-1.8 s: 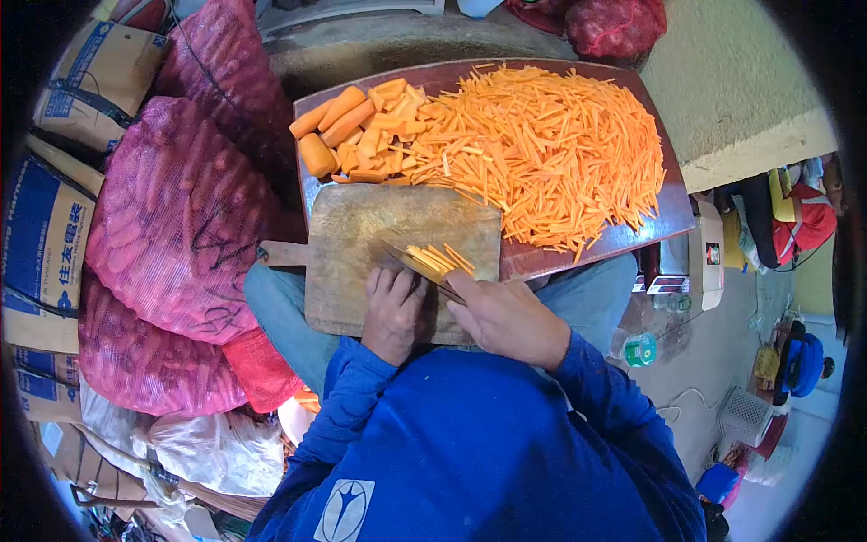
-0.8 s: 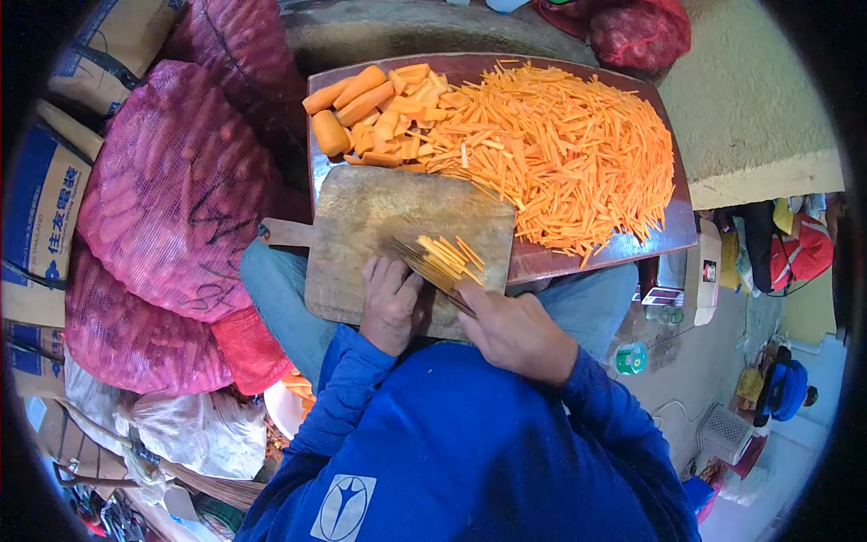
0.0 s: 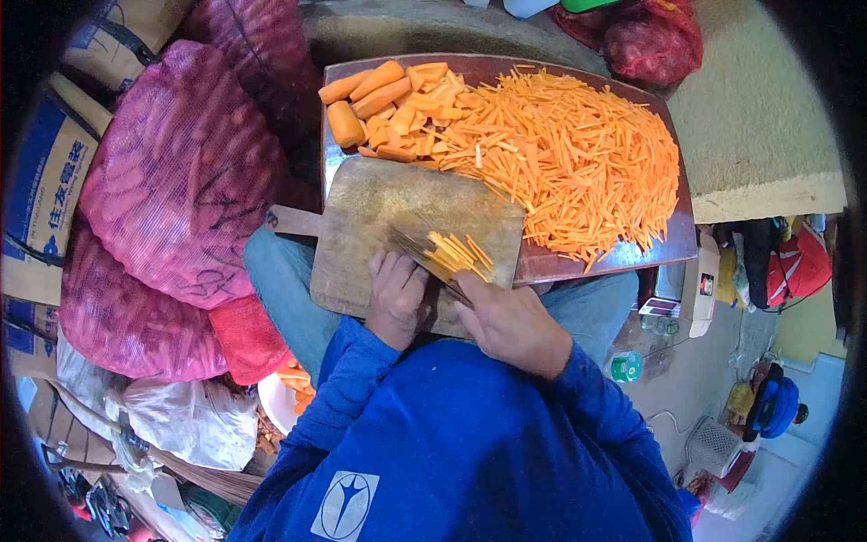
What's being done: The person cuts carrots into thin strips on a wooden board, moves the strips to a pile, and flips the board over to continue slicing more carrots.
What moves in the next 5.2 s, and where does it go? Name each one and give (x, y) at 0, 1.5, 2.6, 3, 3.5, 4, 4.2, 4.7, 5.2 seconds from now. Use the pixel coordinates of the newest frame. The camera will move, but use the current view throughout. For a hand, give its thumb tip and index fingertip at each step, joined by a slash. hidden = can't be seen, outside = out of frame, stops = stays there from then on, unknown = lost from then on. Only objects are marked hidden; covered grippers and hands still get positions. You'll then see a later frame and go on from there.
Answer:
kitchen knife: (433, 264) (436, 267) (464, 292) (526, 206) (609, 147) (551, 223) (556, 236) (489, 274) (484, 270)
bunch of carrot strips: (458, 253) (458, 253) (458, 253) (510, 180) hidden hidden hidden hidden hidden
left hand: (425, 293)/(431, 266) (425, 286)/(429, 266) (401, 265)/(401, 253) (408, 268)/(415, 250) (410, 264)/(416, 249) (533, 216)/(546, 163) (542, 202)/(558, 151) (418, 143)/(417, 118) (415, 139)/(409, 100)
right hand: (460, 309)/(467, 287) (458, 308)/(464, 285) (486, 330)/(486, 308) (540, 246)/(548, 229) (617, 181)/(611, 174) (557, 272)/(572, 251) (564, 276)/(570, 250) (505, 318)/(518, 301) (499, 311)/(515, 295)

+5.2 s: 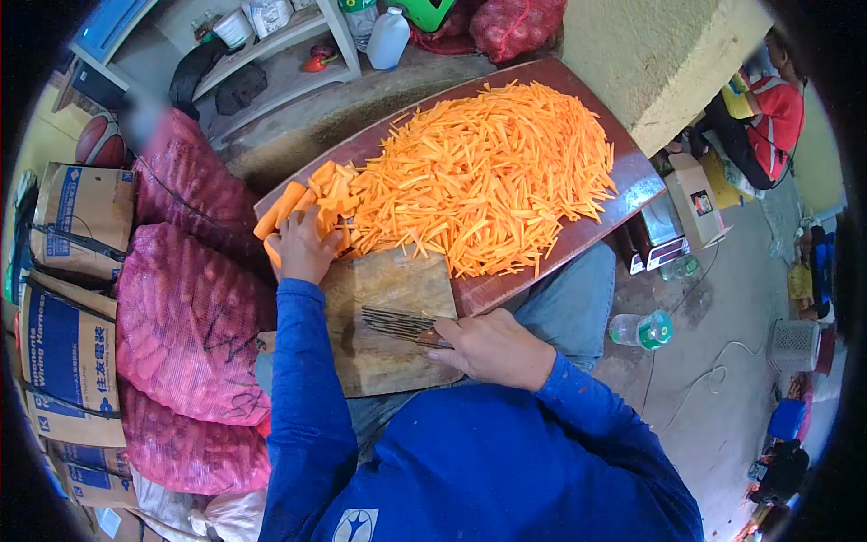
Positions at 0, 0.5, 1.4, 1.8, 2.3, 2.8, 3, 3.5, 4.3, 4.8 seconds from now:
kitchen knife: (409, 328) (413, 322) (412, 326) (410, 329) (425, 315) (413, 319) (402, 324) (384, 313) (379, 313) (395, 328)
carrot slice: hidden hidden hidden (343, 261) (360, 293) (388, 315) hidden hidden hidden hidden
left hand: (335, 237)/(315, 209) (343, 215)/(329, 190) (314, 223)/(313, 203) (345, 263)/(338, 250) (361, 297)/(353, 281) (396, 329)/(393, 315) (393, 336)/(393, 318) (391, 335)/(392, 315) (392, 339)/(388, 318) (388, 338)/(387, 321)
right hand: (435, 358)/(451, 337) (434, 346)/(458, 330) (438, 350)/(457, 332) (438, 354)/(460, 338) (453, 338)/(456, 322) (433, 353)/(428, 321) (435, 366)/(429, 328) (418, 352)/(406, 316) (413, 353)/(401, 315) (431, 367)/(423, 334)

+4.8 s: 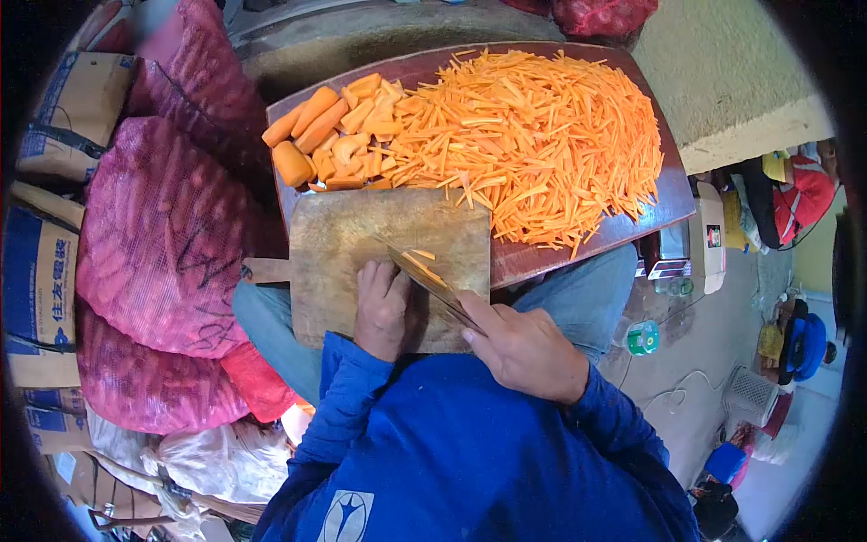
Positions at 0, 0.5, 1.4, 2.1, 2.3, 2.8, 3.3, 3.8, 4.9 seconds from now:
kitchen knife: (433, 285) (415, 277) (423, 286) (436, 296) (454, 253) (470, 248) (482, 208) (493, 253) (476, 281)
bunch of carrot strips: (423, 262) (423, 262) (423, 262) (423, 262) (434, 224) hidden hidden hidden hidden
left hand: (408, 291)/(414, 272) (408, 294)/(413, 274) (407, 299)/(409, 272) (400, 294)/(397, 277) (395, 315)/(388, 283) (397, 320)/(399, 280) (411, 284)/(418, 252) (382, 291)/(382, 255) (421, 286)/(435, 258)
right hand: (468, 338)/(466, 298) (447, 331)/(444, 289) (455, 341)/(452, 292) (466, 339)/(462, 301) (479, 286)/(477, 254) (498, 278)/(490, 243) (513, 245)/(505, 219) (520, 292)/(514, 259) (500, 323)/(495, 280)

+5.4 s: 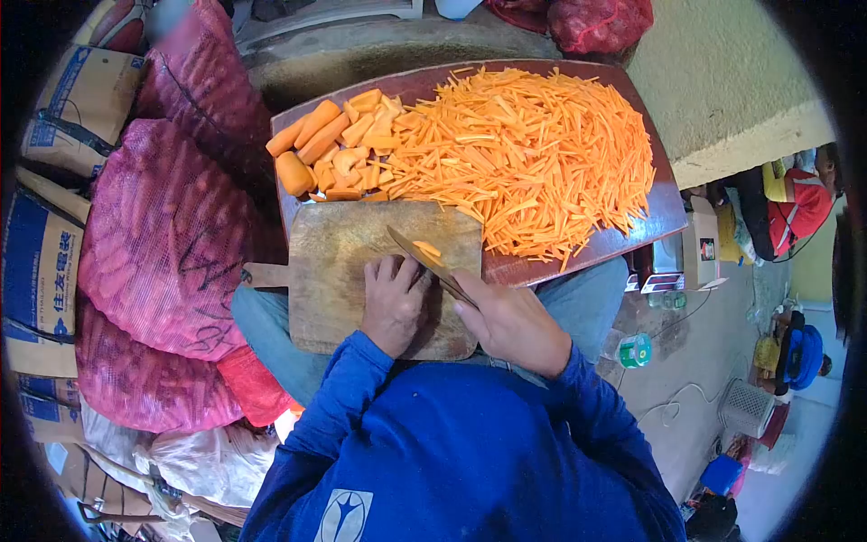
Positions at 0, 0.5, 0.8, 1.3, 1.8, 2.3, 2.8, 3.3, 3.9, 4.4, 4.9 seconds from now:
kitchen knife: (429, 263) (428, 269) (419, 266) (432, 285) (425, 281) (427, 284) (442, 272) (462, 203) (448, 247) stops
left hand: (424, 296)/(431, 269) (419, 297)/(424, 269) (420, 296)/(423, 271) (415, 297)/(418, 272) (416, 296)/(419, 273) (416, 303)/(418, 275) (405, 278)/(402, 275) (394, 262)/(389, 258) (352, 147)/(351, 122) (357, 140)/(355, 127) (356, 145)/(355, 134)
right hand: (460, 315)/(460, 277) (454, 319)/(456, 287) (449, 316)/(452, 285) (455, 331)/(455, 292) (452, 324)/(453, 287) (449, 326)/(449, 290) (473, 310)/(465, 282) (488, 243)/(488, 220) (474, 287)/(471, 265) stops

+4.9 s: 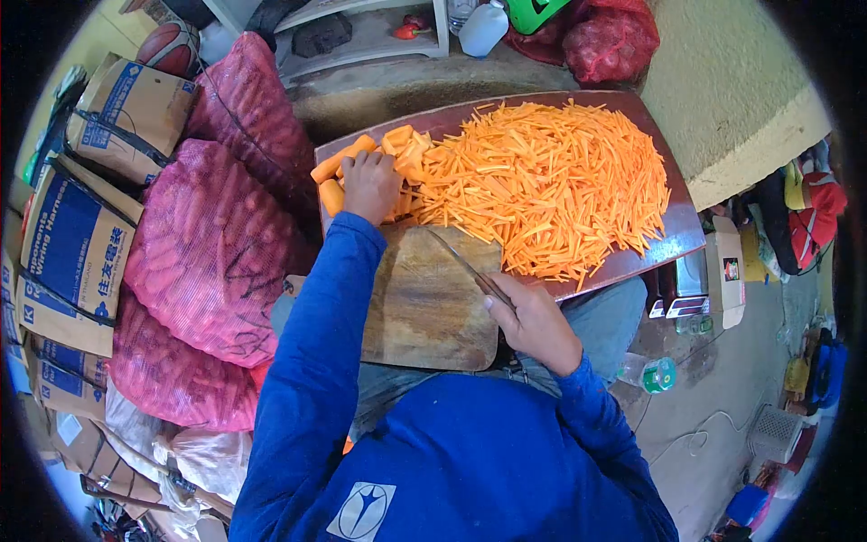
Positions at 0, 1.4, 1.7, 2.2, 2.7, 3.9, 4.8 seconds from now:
kitchen knife: (469, 268) (429, 294) (427, 296) (422, 295) (436, 312) (433, 311) (417, 302)
left hand: (390, 175)/(389, 166) (425, 322)/(429, 297) (424, 323)/(426, 297) (422, 318)/(422, 300) (419, 323)/(422, 300) (418, 321)/(417, 300) (413, 322)/(413, 303)
right hand: (487, 302)/(485, 282) (458, 337)/(456, 303) (460, 338)/(457, 303) (452, 339)/(446, 305) (460, 345)/(458, 317) (454, 344)/(452, 313) (451, 345)/(449, 311)

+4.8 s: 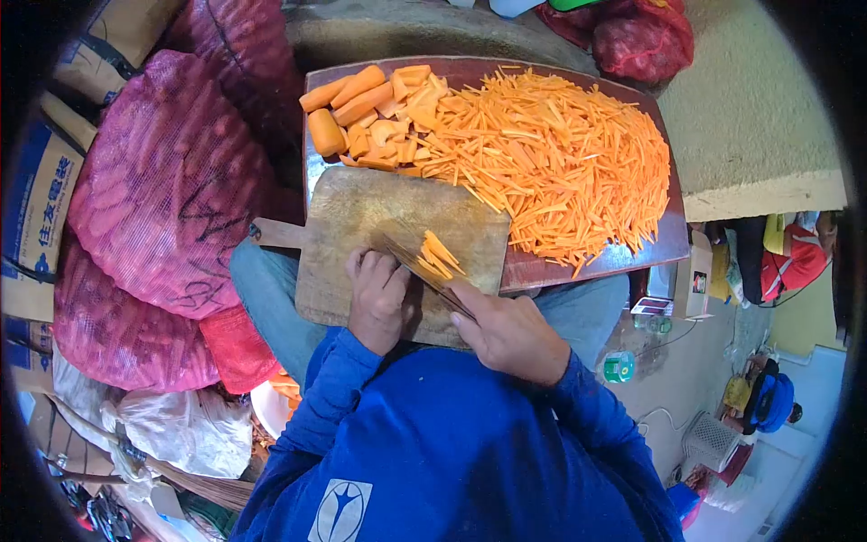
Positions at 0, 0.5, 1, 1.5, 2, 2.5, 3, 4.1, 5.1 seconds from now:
kitchen knife: (420, 270) (428, 271) (451, 288) (435, 278) (429, 278) (458, 283) (511, 189) (476, 269) (489, 253)
left hand: (405, 290)/(410, 268) (411, 283)/(412, 263) (414, 295)/(418, 272) (413, 296)/(415, 273) (411, 294)/(413, 273) (404, 273)/(403, 264) (419, 276)/(417, 274) (420, 127)/(420, 97) (402, 214)/(409, 202)
right hand: (456, 323)/(456, 284) (451, 314)/(449, 278) (475, 334)/(472, 296) (463, 324)/(459, 286) (458, 322)/(453, 287) (487, 326)/(481, 296) (537, 231)/(534, 203) (496, 313)/(495, 288) (512, 294)/(505, 272)

